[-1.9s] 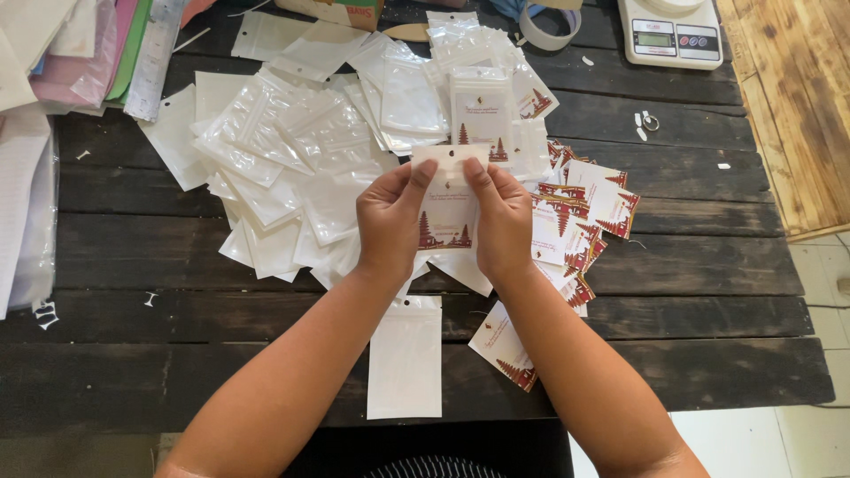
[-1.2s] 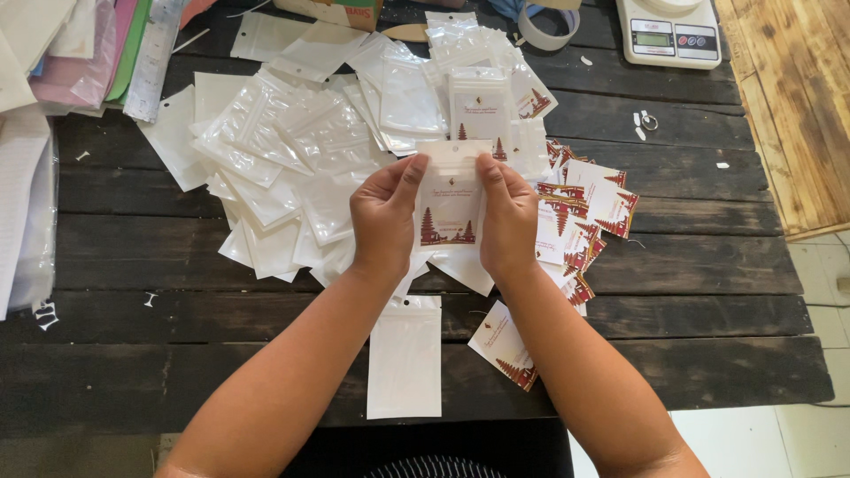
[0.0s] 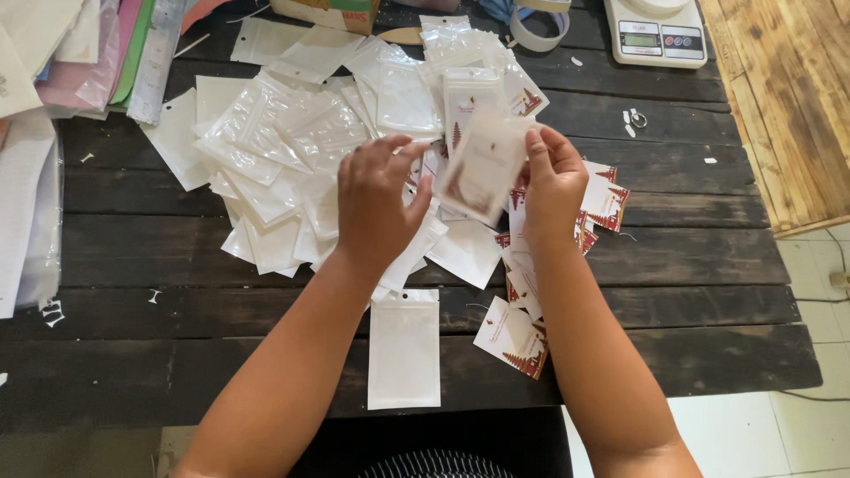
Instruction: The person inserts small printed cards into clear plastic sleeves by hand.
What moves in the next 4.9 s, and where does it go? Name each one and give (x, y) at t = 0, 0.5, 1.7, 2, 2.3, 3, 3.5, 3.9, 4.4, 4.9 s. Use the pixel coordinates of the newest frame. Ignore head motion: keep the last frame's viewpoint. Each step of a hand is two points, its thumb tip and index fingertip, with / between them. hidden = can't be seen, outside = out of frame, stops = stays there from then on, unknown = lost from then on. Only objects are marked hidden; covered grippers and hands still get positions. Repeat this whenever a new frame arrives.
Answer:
clear sleeve with printed card inside: (485, 165) (457, 126) stops
clear plastic zip sleeve: hidden hidden (430, 216) (430, 211) (443, 177) (425, 189) stops
left hand: (425, 178)/(424, 149) (442, 229)/(396, 161) (424, 169)/(440, 174) (435, 180)/(438, 168) (436, 183)/(440, 180) (427, 207)/(454, 133) (441, 216)/(443, 136) (441, 217)/(441, 136) (443, 217)/(443, 141) (440, 218)/(442, 145)
right hand: (534, 136)/(535, 131) (500, 154)/(536, 110) (461, 177)/(463, 170) (471, 162)/(483, 153) (470, 169)/(473, 174) (444, 202)/(450, 199) (463, 176)/(451, 181) (458, 189)/(451, 176) (457, 191)/(453, 182) (451, 193)/(453, 179)

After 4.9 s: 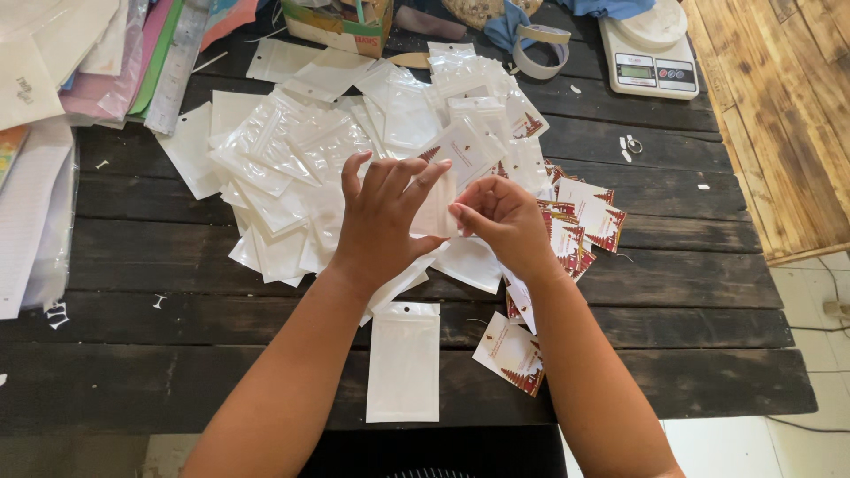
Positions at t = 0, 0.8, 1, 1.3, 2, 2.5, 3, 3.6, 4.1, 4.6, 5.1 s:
clear sleeve with printed card inside: (462, 149) (462, 149) (462, 149) (462, 149) (462, 149) (465, 124) (463, 139) (441, 126) (445, 114) stops
stack of sleeved cards: (481, 119) (481, 119) (481, 119) (481, 119) (481, 119) (500, 95) (508, 105) (512, 83) stops
left hand: (443, 235)/(447, 166) (452, 237)/(451, 176) (449, 236)/(452, 180) (446, 232)/(448, 176) (440, 224)/(431, 160) (438, 226)/(431, 161) (441, 230)/(434, 164) (440, 228)/(430, 163) (441, 230)/(434, 166) stops
right hand: (455, 211)/(457, 198) (456, 217)/(440, 214) (450, 219)/(434, 206) (449, 224)/(439, 196) (458, 210)/(456, 191) (477, 200)/(463, 166) (470, 195)/(473, 170) (447, 168)/(444, 144) (480, 204)/(482, 187) (489, 206)/(498, 185) (490, 207)/(486, 186)

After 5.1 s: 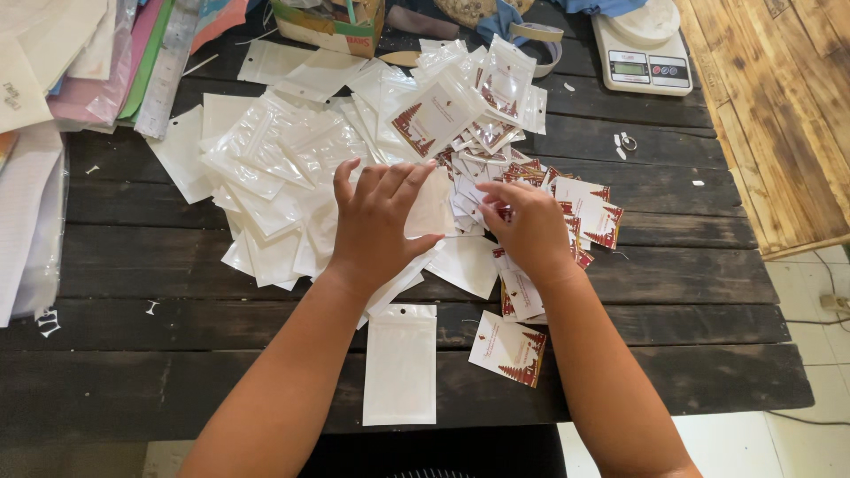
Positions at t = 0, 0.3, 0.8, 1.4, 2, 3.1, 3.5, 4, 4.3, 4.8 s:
clear plastic zip sleeve: (424, 206) (423, 205) (425, 208) (440, 236) (422, 245) (415, 256) (432, 261) (431, 259) (424, 229) (414, 206)
small red and white printed card: hidden hidden (527, 231) (497, 181) (482, 173) (481, 221) (486, 252) (485, 245) (492, 181) (498, 177)
left hand: (438, 234)/(431, 168) (436, 235)/(430, 168) (438, 239)/(435, 169) (474, 282)/(469, 196) (456, 274)/(460, 196) (448, 278)/(461, 218) (457, 297)/(466, 241) (454, 293)/(463, 236) (460, 276)/(454, 191) (438, 234)/(421, 168)
right hand: (484, 206)/(480, 185) (494, 221)/(508, 182) (516, 237)/(520, 201) (524, 169)/(506, 172) (517, 168)/(490, 166) (474, 205)/(473, 201) (465, 216)/(464, 214) (502, 183)/(476, 208) (506, 177)/(513, 173) (504, 183)/(510, 171)

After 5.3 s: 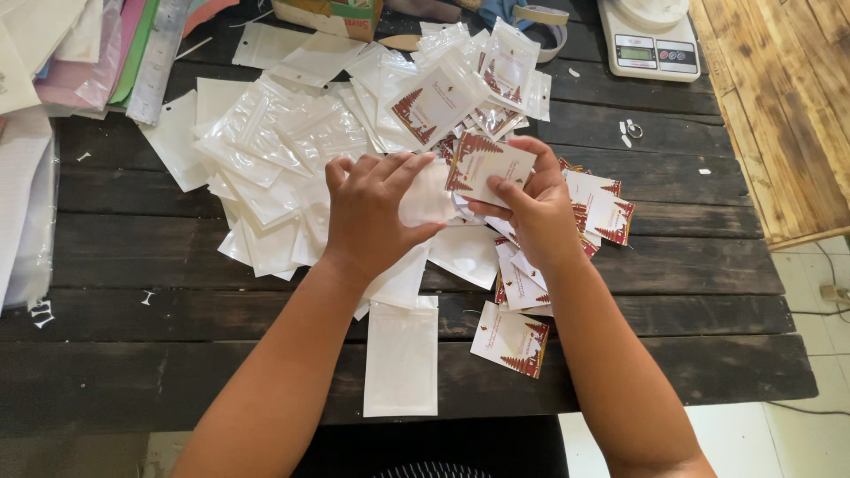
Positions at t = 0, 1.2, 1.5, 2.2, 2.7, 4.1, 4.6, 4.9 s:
clear plastic zip sleeve: (420, 197) (423, 214) (426, 213) (420, 207) (421, 209) (420, 193) stops
small red and white printed card: (489, 170) (477, 212) (479, 208) (472, 201) (459, 204) (459, 193) stops
left hand: (439, 222)/(430, 157) (440, 244)/(445, 178) (448, 246)/(448, 175) (442, 235)/(438, 166) (454, 240)/(449, 167) (429, 194)/(410, 182) (439, 194)/(416, 179) (436, 197)/(414, 183)
right hand: (492, 180)/(512, 141) (472, 216)/(466, 186) (476, 216)/(474, 181) (463, 215)/(466, 187) (464, 205)/(455, 188) (479, 197)/(473, 179) (482, 196)/(477, 184) (493, 197)/(485, 180)

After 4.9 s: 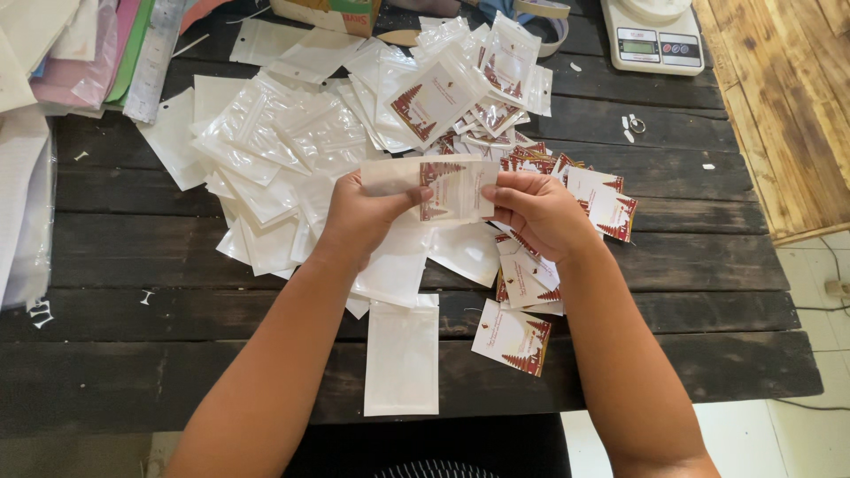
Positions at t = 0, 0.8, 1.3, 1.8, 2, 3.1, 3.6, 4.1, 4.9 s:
left hand: (436, 194)/(413, 181) (447, 195)/(422, 181) (434, 176)/(415, 173) (431, 183)/(414, 178) (432, 182)/(417, 178) (435, 184)/(419, 178) stops

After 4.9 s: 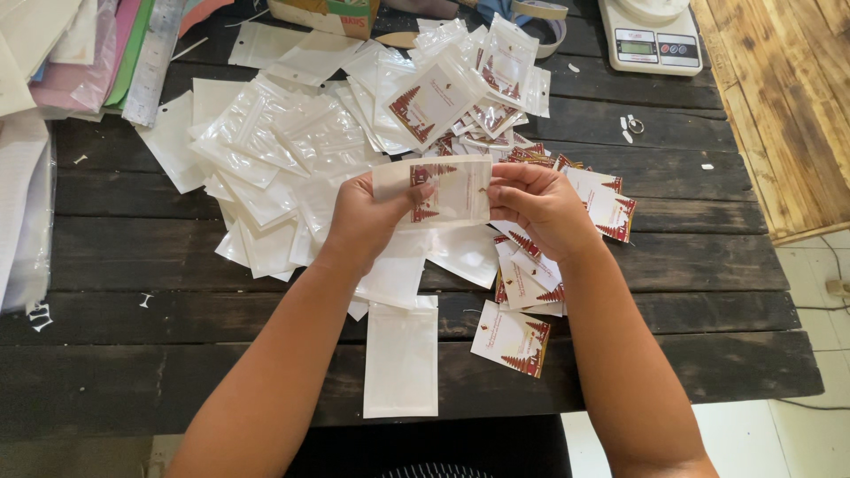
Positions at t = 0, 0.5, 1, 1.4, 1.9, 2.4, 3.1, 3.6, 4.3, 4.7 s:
clear plastic zip sleeve: (432, 193) (434, 196) (443, 190) (453, 188) (455, 193) (458, 198) (450, 167) (468, 218) (458, 225) (460, 218)
small red and white printed card: (449, 193) (448, 197) (449, 190) (450, 188) (451, 193) (449, 197) (438, 172) (471, 230) (461, 237) (462, 230)
left hand: (440, 187)/(425, 179) (444, 190)/(429, 181) (427, 182)/(423, 186) (429, 180)/(431, 187) (436, 186)/(437, 192) (445, 192)/(446, 193) (422, 178)/(431, 175) (468, 197)/(463, 189) (444, 189)/(447, 191) (431, 180)/(447, 187)
right hand: (497, 196)/(490, 170) (489, 202)/(482, 186) (489, 196)/(482, 180) (494, 190)/(488, 181) (480, 202)/(474, 189) (474, 205)/(469, 189) (490, 173)/(484, 158) (473, 181)/(473, 184) (451, 183)/(457, 191) (477, 170)/(461, 176)

